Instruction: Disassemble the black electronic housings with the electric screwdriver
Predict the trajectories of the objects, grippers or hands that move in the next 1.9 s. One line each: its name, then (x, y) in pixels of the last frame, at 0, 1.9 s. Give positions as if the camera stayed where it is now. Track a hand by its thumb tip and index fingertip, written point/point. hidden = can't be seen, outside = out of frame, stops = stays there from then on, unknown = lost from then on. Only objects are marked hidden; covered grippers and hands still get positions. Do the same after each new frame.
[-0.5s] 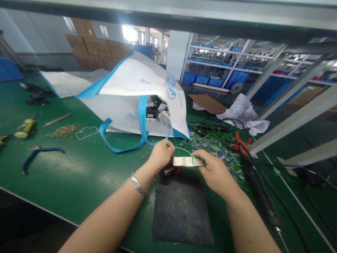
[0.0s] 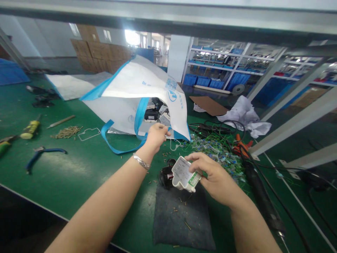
black electronic housing with white cover: (180, 175) (173, 187)
black electric screwdriver: (262, 195) (259, 185)
left hand: (167, 129)/(168, 131) (173, 214)/(180, 210)
right hand: (200, 174)/(190, 175) (247, 167)/(257, 144)

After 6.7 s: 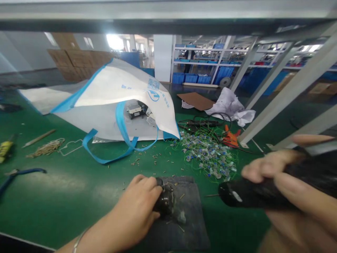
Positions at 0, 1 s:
black electric screwdriver: (279, 186) (210, 166)
left hand: (156, 208)/(161, 200) (163, 191)/(167, 189)
right hand: (275, 169)/(296, 142) (187, 167)/(190, 162)

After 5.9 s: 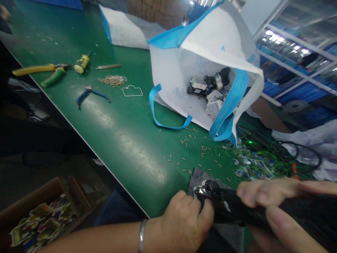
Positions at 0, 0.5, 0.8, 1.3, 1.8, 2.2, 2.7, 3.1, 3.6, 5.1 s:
black electronic housing with white cover: (210, 193) (220, 207) (217, 207) (213, 202) (231, 202) (232, 200) (228, 181) (258, 176) (251, 184) (230, 172)
left hand: (207, 224)/(212, 204) (199, 219)/(196, 202) (191, 212)/(189, 209) (198, 201)/(195, 204) (212, 196)/(207, 205) (224, 195)/(212, 200) (232, 185)/(219, 187) (219, 179)/(209, 189) (276, 198)/(255, 180) (235, 173)/(219, 153)

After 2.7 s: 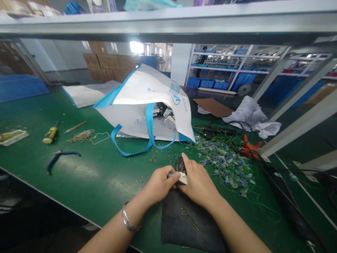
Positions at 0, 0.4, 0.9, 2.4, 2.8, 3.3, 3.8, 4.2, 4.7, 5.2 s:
black electronic housing with white cover: (180, 172) (202, 158) (189, 166) (175, 165) (176, 166) (181, 171) (185, 176) (186, 178) (178, 174) (175, 171)
left hand: (180, 174)/(176, 181) (172, 174)/(169, 186) (199, 168)/(194, 162) (174, 164)/(167, 155) (172, 162)/(168, 154) (168, 156)/(173, 156) (173, 161)/(180, 160) (178, 166)/(180, 169) (171, 160)/(174, 164) (167, 159)/(171, 163)
right hand: (180, 183)/(182, 155) (198, 165)/(206, 144) (188, 177)/(193, 147) (212, 163)/(215, 163) (180, 179)/(182, 160) (196, 177)/(194, 169) (194, 159)/(191, 159) (193, 159)/(190, 160) (184, 183)/(181, 186) (179, 175)/(177, 174)

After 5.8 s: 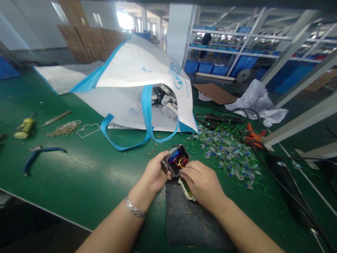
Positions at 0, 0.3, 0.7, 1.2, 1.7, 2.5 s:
black electronic housing with white cover: (179, 167) (179, 167) (181, 170) (184, 173) (182, 171) (182, 165)
thin white gasket: hidden hidden (185, 168) (200, 155) (208, 165) (202, 165)
left hand: (167, 152)/(172, 157) (168, 152)/(171, 159) (169, 151)/(170, 157) (175, 155)/(174, 154) (170, 164)/(171, 152) (193, 185)/(195, 185)
right hand: (183, 172)/(181, 174) (183, 174)/(182, 177) (194, 169)/(194, 175) (209, 162)/(209, 156) (221, 168)/(222, 163) (215, 171)/(212, 166)

